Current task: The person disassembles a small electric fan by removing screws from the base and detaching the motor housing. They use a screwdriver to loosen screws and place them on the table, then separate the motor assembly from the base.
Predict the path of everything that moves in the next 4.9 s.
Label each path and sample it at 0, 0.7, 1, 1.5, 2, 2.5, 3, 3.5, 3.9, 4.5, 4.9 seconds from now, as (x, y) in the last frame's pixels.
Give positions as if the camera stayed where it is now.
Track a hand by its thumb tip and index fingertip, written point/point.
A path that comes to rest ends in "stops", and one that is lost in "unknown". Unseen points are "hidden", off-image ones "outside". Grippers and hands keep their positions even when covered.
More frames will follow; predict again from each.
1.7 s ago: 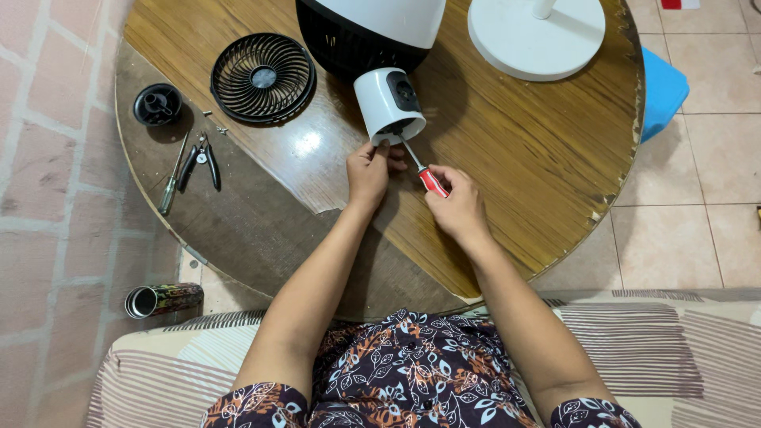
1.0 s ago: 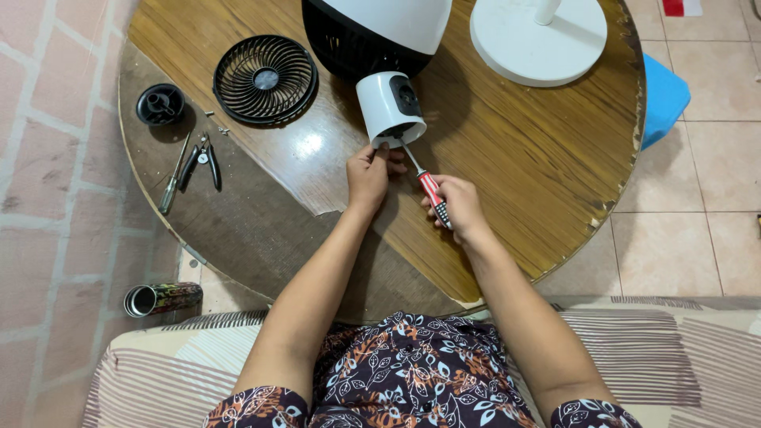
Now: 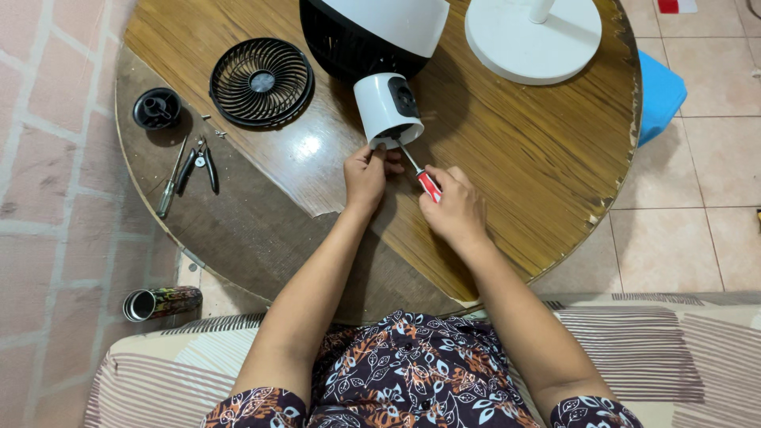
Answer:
screwdriver with stars-and-stripes handle: (424, 180) (420, 181) (420, 179) (421, 179) (422, 187) (424, 181) (425, 187) (431, 197) (430, 195) (427, 196) (433, 193)
small silver motor on black round plate: (395, 133) (395, 134) (391, 132) (391, 132) (391, 133) (391, 137) (392, 137) (392, 147) stops
small metal screw: hidden hidden hidden hidden hidden hidden hidden (383, 163) (373, 165) (364, 167) hidden
left hand: (381, 145)/(392, 146) (380, 145)/(392, 148) (379, 144)/(391, 148) (379, 144)/(391, 148) (379, 146)/(390, 150) (378, 148)/(390, 154) (379, 147)/(390, 151) (372, 151)/(384, 158) (372, 158)/(379, 154) (361, 166)/(370, 172) (360, 167)/(368, 173)
right hand: (427, 194)/(429, 169) (426, 188)/(427, 171) (422, 196)/(426, 167) (427, 183)/(420, 175) (436, 179)/(422, 177) (426, 198)/(430, 176) (433, 192)/(425, 184) (444, 207)/(431, 194) (442, 204)/(428, 192) (436, 203)/(427, 192) (445, 198)/(430, 186)

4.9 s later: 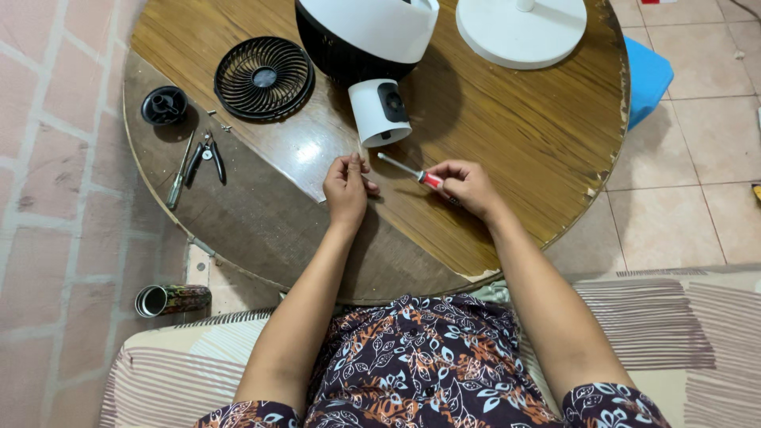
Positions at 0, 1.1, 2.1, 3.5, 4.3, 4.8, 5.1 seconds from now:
screwdriver with stars-and-stripes handle: (428, 178) (505, 140) (511, 137) (490, 122) stops
small metal screw: hidden hidden hidden (231, 155) (215, 138) hidden hidden
left hand: (355, 155)/(364, 162) (412, 163)/(412, 173) (450, 158)/(445, 162) (237, 161)/(215, 135) (186, 150)/(181, 139) (180, 149)/(176, 140) (178, 150)/(175, 140)
right hand: (441, 184)/(426, 173) (505, 154)/(513, 134) (509, 148)/(524, 136) (249, 160)/(230, 150) (221, 141)/(216, 132) (222, 148)/(223, 140) (210, 135)/(216, 130)

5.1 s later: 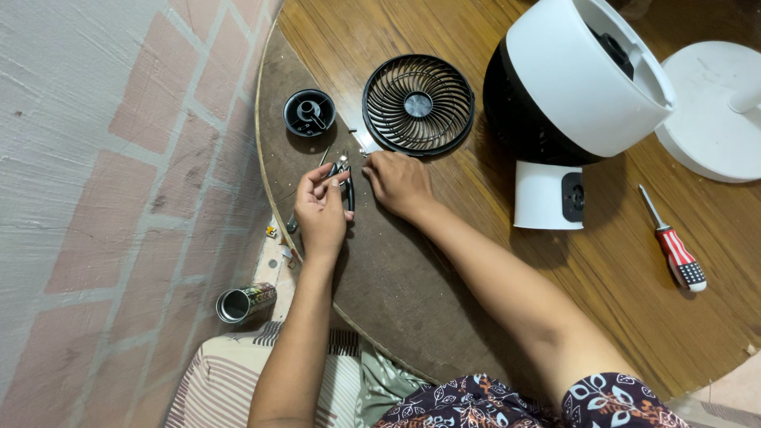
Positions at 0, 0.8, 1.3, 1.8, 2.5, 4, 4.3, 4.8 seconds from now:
black and white fan head with neck: (573, 97) (573, 97) (573, 97) (535, 131) (566, 142) (605, 168) stops
small silver motor on black round plate: (514, 216) (514, 216) (514, 216) (513, 209) (534, 214) (533, 250) (526, 248) (500, 246)
left hand: (334, 180)/(331, 167) (405, 208)/(401, 189) (506, 249)/(494, 210) (507, 227)/(505, 194) (527, 230)/(527, 195) (530, 263)/(534, 248) (530, 276)/(531, 246) (516, 279)/(499, 250)
right hand: (365, 169)/(372, 165) (449, 233)/(450, 228) (530, 252)/(543, 253) (548, 248)/(560, 236) (562, 246)/(570, 240) (559, 277)/(564, 277) (549, 287)/(558, 275) (557, 283)/(564, 268)

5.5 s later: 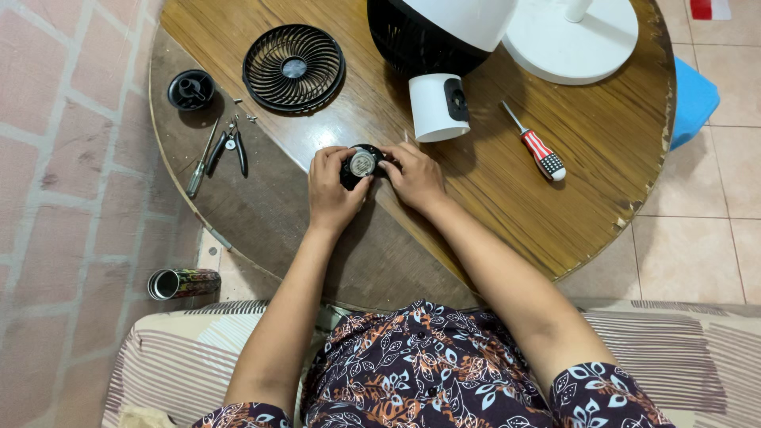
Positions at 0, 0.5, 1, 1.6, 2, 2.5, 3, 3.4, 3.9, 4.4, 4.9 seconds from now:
screwdriver with stars-and-stripes handle: (534, 143) (534, 143) (535, 148) (545, 140) (432, 164) (419, 167) (415, 170) (416, 170) (415, 171) (411, 181) (408, 175)
small silver motor on black round plate: (361, 165) (366, 168) (364, 170) (364, 170) (365, 165) (353, 141) (358, 144) stops
left hand: (369, 176)/(351, 152) (390, 169)/(370, 150) (499, 179)/(488, 175) (441, 160)/(433, 156) (370, 171)/(338, 142) (365, 148)/(340, 141) (371, 154)/(354, 136) (374, 153)/(356, 139) (372, 153)/(354, 139) (367, 152)/(352, 132) (367, 152)/(355, 130)
right hand: (382, 164)/(382, 149) (447, 172)/(448, 165) (523, 162)/(554, 143) (531, 149)/(549, 147) (428, 176)/(436, 160) (422, 182)/(416, 159) (420, 186)/(414, 161) (420, 186)/(414, 161) (418, 188)/(411, 166) (422, 172)/(390, 175) (406, 185)/(404, 155)

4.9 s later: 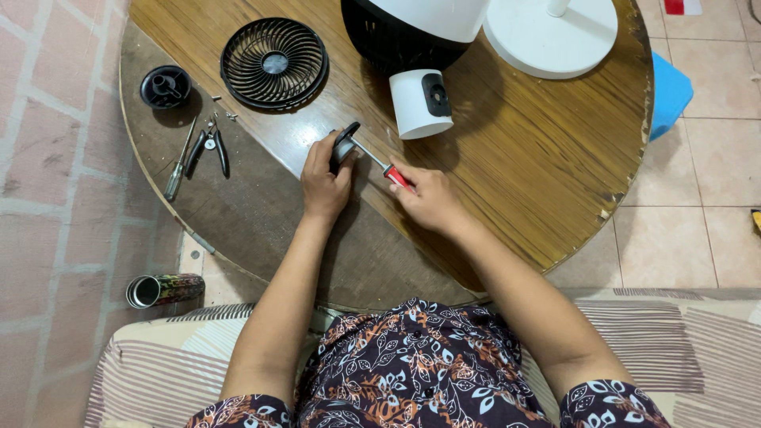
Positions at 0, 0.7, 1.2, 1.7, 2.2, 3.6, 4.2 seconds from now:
right hand: (393, 185)/(390, 155) (411, 173)/(388, 174) (405, 191)/(400, 162) (409, 182)/(398, 169) (401, 182)/(399, 170) (410, 187)/(405, 164) (411, 185)/(408, 165)

